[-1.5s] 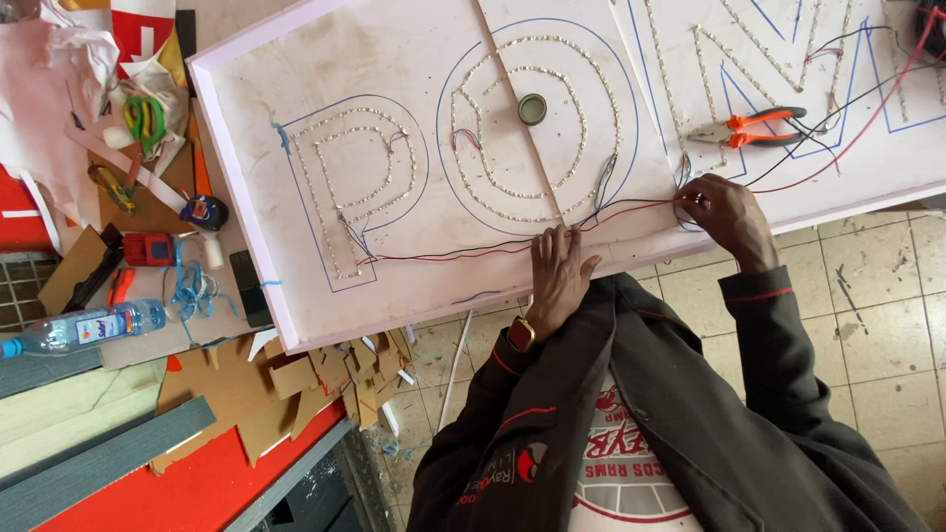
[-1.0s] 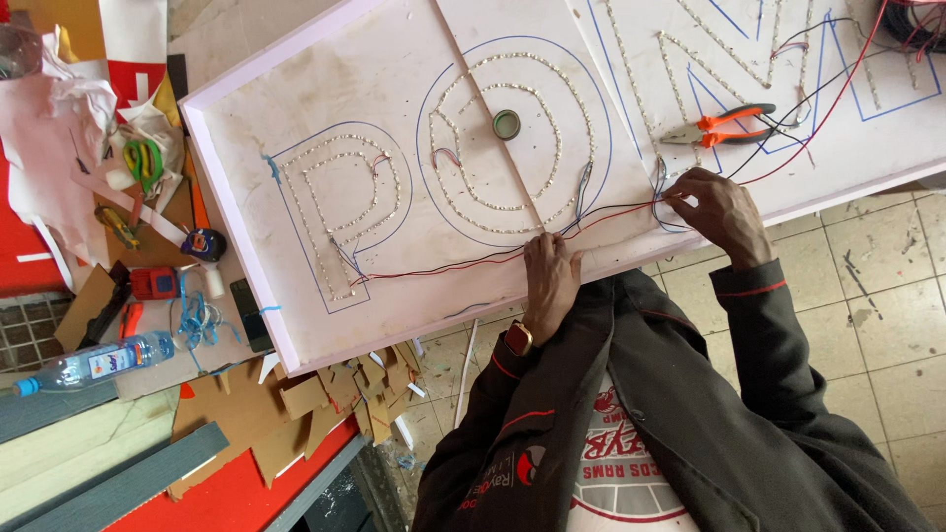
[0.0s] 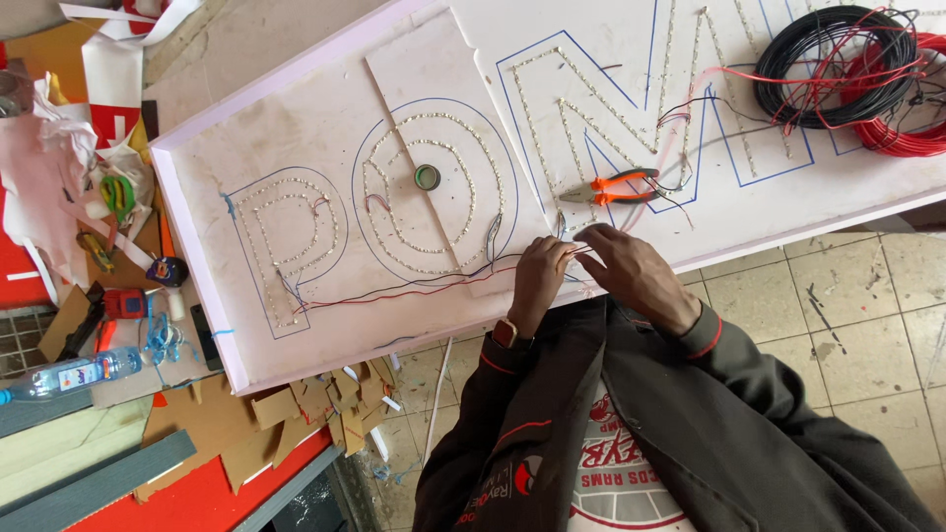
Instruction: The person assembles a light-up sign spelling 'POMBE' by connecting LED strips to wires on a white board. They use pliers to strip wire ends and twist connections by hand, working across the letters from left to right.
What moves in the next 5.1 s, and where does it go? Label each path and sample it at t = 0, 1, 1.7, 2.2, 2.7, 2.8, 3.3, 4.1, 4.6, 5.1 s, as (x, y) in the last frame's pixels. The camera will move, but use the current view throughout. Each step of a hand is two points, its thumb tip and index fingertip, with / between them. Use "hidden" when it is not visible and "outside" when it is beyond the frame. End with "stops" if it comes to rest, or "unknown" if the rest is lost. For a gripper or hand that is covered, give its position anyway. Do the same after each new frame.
orange-handled pliers: (610, 189) (544, 160) (584, 267) (610, 260) (585, 264) (592, 265) (572, 275) (575, 258) (565, 242) (567, 222)
red wire: (576, 250) (577, 243) (559, 238) (557, 241) (558, 235) (557, 237) (562, 237) (567, 243) (555, 223) (546, 214)
black wire: (573, 245) (586, 256) (563, 266) (561, 274) (561, 265) (561, 265) (562, 268) (580, 245) (566, 224) (560, 207)
left hand: (573, 254)/(575, 250) (570, 258)/(572, 257) (553, 253)/(553, 263) (551, 253)/(555, 263) (552, 252)/(559, 258) (551, 253)/(558, 260) (554, 254)/(558, 262) (558, 261)/(554, 275) (546, 251)/(553, 267) (543, 244)/(557, 245)
right hand: (579, 260)/(579, 244) (559, 157)/(551, 165) (580, 289)/(594, 301) (589, 278)/(595, 280) (585, 284)/(593, 278) (590, 280)/(598, 282) (570, 296)/(577, 299) (580, 276)/(600, 279) (565, 251)/(578, 241) (571, 231)/(584, 230)

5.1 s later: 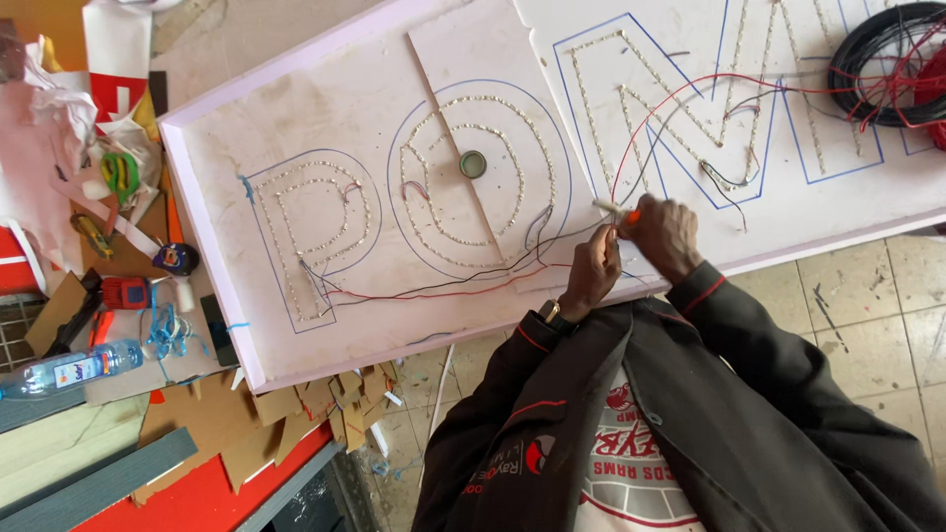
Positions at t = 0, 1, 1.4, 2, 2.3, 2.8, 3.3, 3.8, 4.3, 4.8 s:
orange-handled pliers: (624, 214) (662, 243) (649, 232) (633, 220) (637, 212) (635, 209) (650, 220) (648, 218) (638, 212) (699, 203)
red wire: (612, 204) (619, 200) (623, 200) (623, 201) (623, 200) (623, 204) (618, 203) (651, 211) (629, 205) (625, 197)
black wire: (628, 197) (626, 203) (631, 203) (629, 202) (629, 198) (630, 197) (641, 226) (644, 202) (624, 210) (622, 200)
left hand: (607, 236)/(622, 238) (611, 223)/(609, 230) (620, 226)/(613, 236) (620, 226)/(621, 235) (618, 232)/(624, 239) (615, 240)/(619, 247) (614, 223)/(594, 216) (636, 230)/(646, 242) (621, 235)/(633, 245) (615, 237)/(621, 215)
right hand: (628, 224)/(642, 222) (668, 261)/(679, 266) (653, 254)/(669, 250) (643, 233)/(653, 226) (651, 223)/(660, 217) (640, 216)/(652, 216) (650, 233)/(662, 236) (655, 227)/(663, 230) (648, 219)/(656, 224) (708, 216)/(716, 211)

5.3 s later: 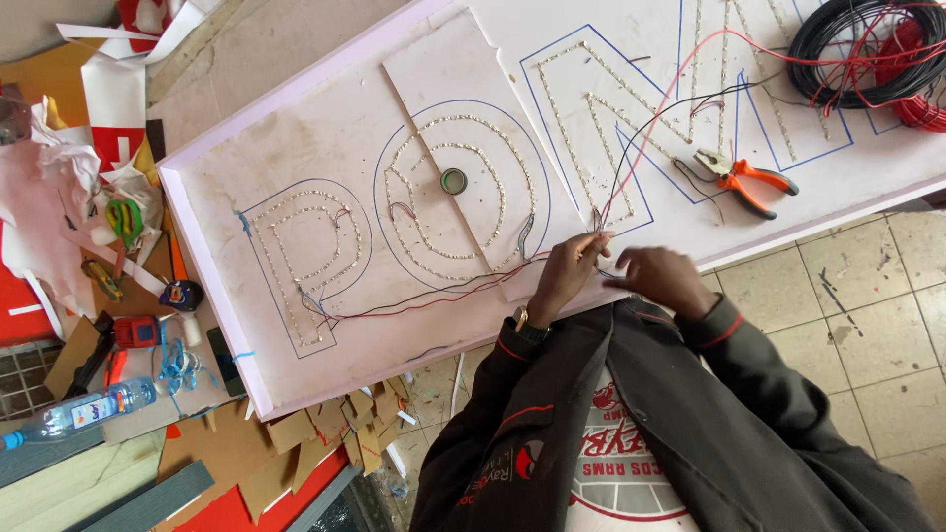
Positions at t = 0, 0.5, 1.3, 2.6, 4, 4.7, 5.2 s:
red wire: (606, 216) (613, 217) (621, 212) (617, 248) (618, 234) (618, 220) (653, 226)
black wire: (603, 216) (609, 227) (631, 217) (609, 229) (608, 221) (614, 220) (598, 210)
left hand: (604, 239)/(614, 234) (601, 247)/(604, 229) (620, 244)/(613, 246) (591, 277)/(595, 276) (608, 247)/(608, 233) (612, 243)/(617, 228) (601, 225)/(602, 214)
right hand: (605, 283)/(619, 271) (646, 254)/(635, 245) (616, 239)/(614, 244) (610, 223)/(604, 230) (604, 274)/(616, 269) (615, 244)/(621, 248) (628, 231)/(627, 224)

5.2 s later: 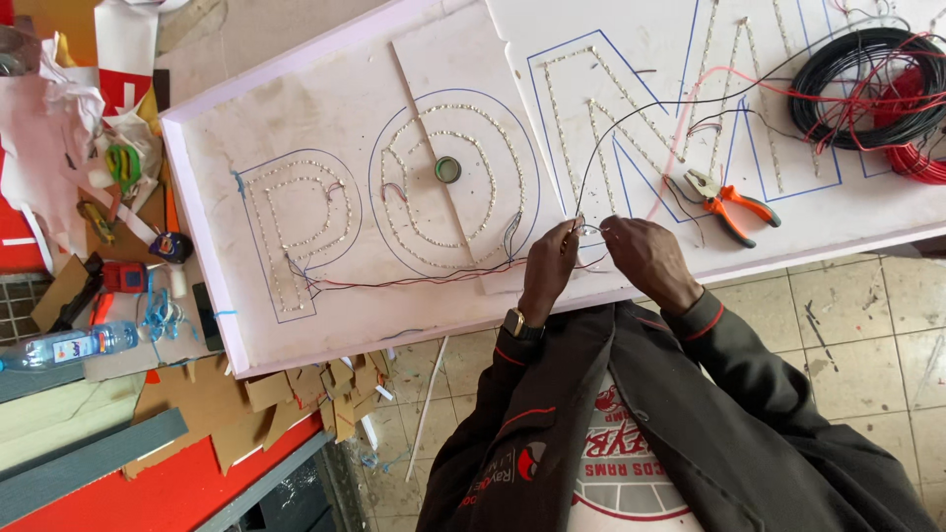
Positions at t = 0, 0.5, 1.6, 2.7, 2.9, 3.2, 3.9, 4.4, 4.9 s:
red wire: (628, 236) (653, 217) (628, 206) (626, 195) (627, 200) (637, 204) (628, 192) (634, 201) (639, 199)
black wire: (578, 214) (598, 216) (585, 226) (577, 229) (577, 229) (579, 223) (577, 231) (578, 223) (583, 233)
left hand: (578, 230)/(582, 218) (593, 239)/(596, 222) (583, 245)/(589, 237) (578, 240)/(580, 239) (571, 235)/(576, 237) (574, 238)/(582, 235) (580, 242)/(577, 228) (573, 236)/(581, 235) (585, 245)/(584, 242)
right hand: (604, 238)/(604, 231) (596, 238)/(599, 236) (586, 234)/(589, 230) (573, 220)/(576, 215) (570, 237)/(577, 233) (580, 238)/(583, 235) (571, 217)/(576, 215) (576, 247)/(582, 232) (580, 227)/(586, 224)

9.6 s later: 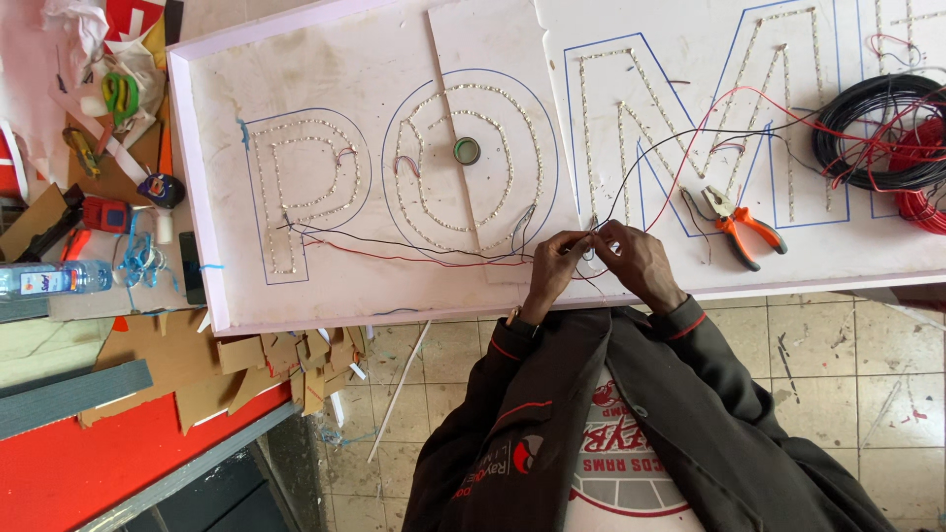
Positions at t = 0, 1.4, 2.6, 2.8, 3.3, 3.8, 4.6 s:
black wire: (597, 231) (590, 224) (584, 226) (586, 225) (589, 222) (582, 219) (584, 232)
left hand: (591, 240)/(592, 235) (582, 232)/(585, 239) (581, 235)/(584, 228) (578, 236)/(584, 234) (583, 226)/(584, 227) (573, 224)/(577, 223) (576, 241)/(580, 238)
right hand: (586, 238)/(598, 243) (585, 239)/(583, 229) (588, 222)/(589, 221) (594, 217)/(592, 219) (582, 227)/(588, 227) (588, 226)/(584, 219) (578, 222)/(587, 233)

